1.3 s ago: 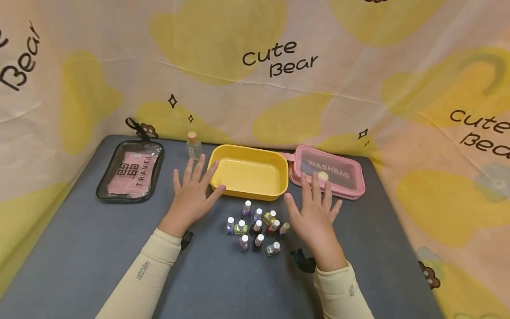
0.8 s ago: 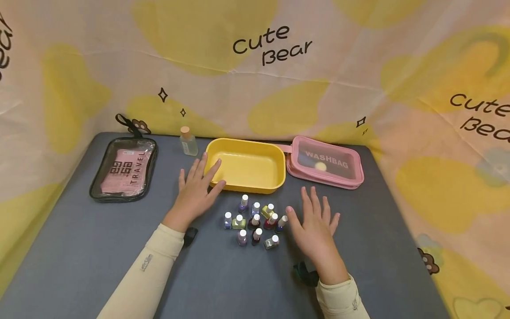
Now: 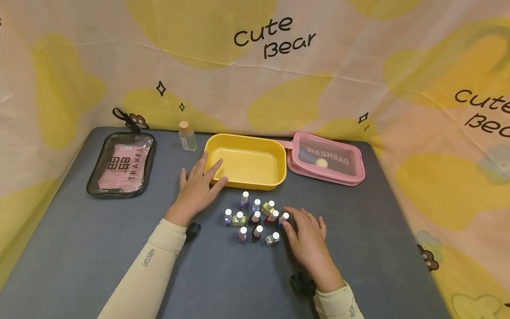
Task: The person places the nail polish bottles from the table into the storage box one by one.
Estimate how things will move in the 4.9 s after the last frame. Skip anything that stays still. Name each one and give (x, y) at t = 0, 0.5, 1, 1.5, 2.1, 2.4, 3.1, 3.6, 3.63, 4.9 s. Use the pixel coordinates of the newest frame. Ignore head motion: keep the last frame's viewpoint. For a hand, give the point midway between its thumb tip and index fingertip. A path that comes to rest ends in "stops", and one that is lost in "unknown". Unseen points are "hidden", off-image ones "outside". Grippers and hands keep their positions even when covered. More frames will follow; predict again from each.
dark blue nail polish bottle: (283, 220) (283, 219) (292, 209) (284, 164) (271, 171) stops
right hand: (280, 217) (279, 219) (288, 207) (281, 164) (270, 170) (269, 170) (271, 159) (276, 196) (276, 199) (268, 238)

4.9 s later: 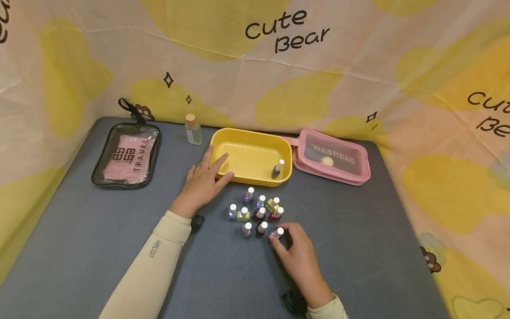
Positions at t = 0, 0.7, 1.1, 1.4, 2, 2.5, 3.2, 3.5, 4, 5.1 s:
clear silver nail polish bottle: (277, 234) (297, 192) (279, 152) (271, 160) (269, 169) stops
red nail polish bottle: (276, 214) (276, 214) (276, 214) (276, 214) (276, 214) (276, 214) (276, 214) (276, 214) (275, 216) (277, 155)
right hand: (271, 234) (289, 197) (274, 155) (266, 164) (263, 170) (262, 166) (280, 192) (274, 212) (273, 214) (275, 152)

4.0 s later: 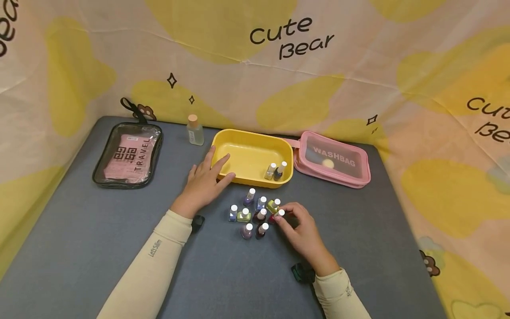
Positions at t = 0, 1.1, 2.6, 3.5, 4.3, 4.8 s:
red nail polish bottle: (277, 217) (279, 156) stops
yellow nail polish bottle: (273, 206) (273, 206) (273, 206) (273, 207) (268, 165) (262, 170)
right hand: (275, 216) (277, 153) (279, 191) (270, 202) (266, 158) (259, 163)

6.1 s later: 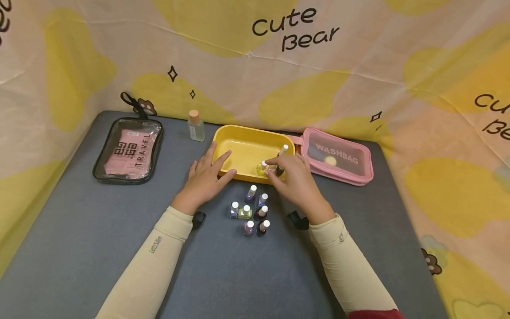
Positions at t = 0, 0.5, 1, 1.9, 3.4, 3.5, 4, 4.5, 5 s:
purple nail polish bottle: (251, 193) (251, 193) (251, 193) (254, 163) (252, 167) stops
light blue nail polish bottle: (263, 199) (263, 199) (263, 199) (263, 199) (263, 199) (263, 199) (263, 200) (261, 182) (248, 157)
right hand: (262, 169) (251, 188) (249, 190) (252, 157) (260, 189) (260, 193) (258, 198) (258, 176) (245, 150)

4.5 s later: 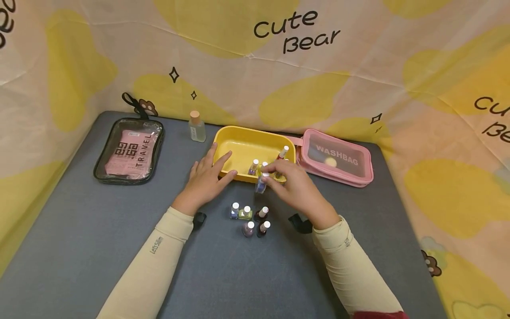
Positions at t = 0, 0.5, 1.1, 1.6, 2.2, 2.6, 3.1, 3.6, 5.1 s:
light blue nail polish bottle: (261, 183) (249, 158) (245, 162) (243, 165) stops
dark maroon nail polish bottle: (261, 214) (261, 214) (261, 214) (261, 214) (261, 214) (261, 214) (261, 214) (261, 213) (271, 156)
right hand: (259, 177) (245, 151) (241, 156) (239, 160) (238, 163) (248, 169) (262, 208) (258, 209) (269, 148)

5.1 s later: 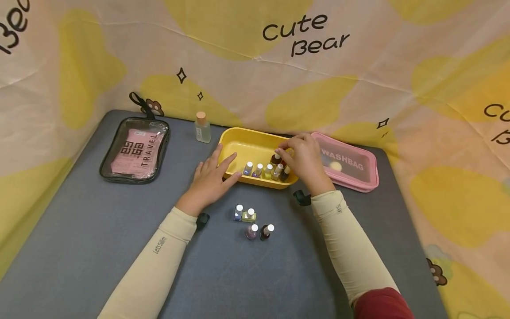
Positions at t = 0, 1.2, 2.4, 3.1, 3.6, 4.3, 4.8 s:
black nail polish bottle: (266, 232) (266, 232) (277, 185) (268, 152) (266, 157) stops
right hand: (275, 151) (271, 216) (277, 180) (266, 147) (263, 152) (259, 197) (245, 231)

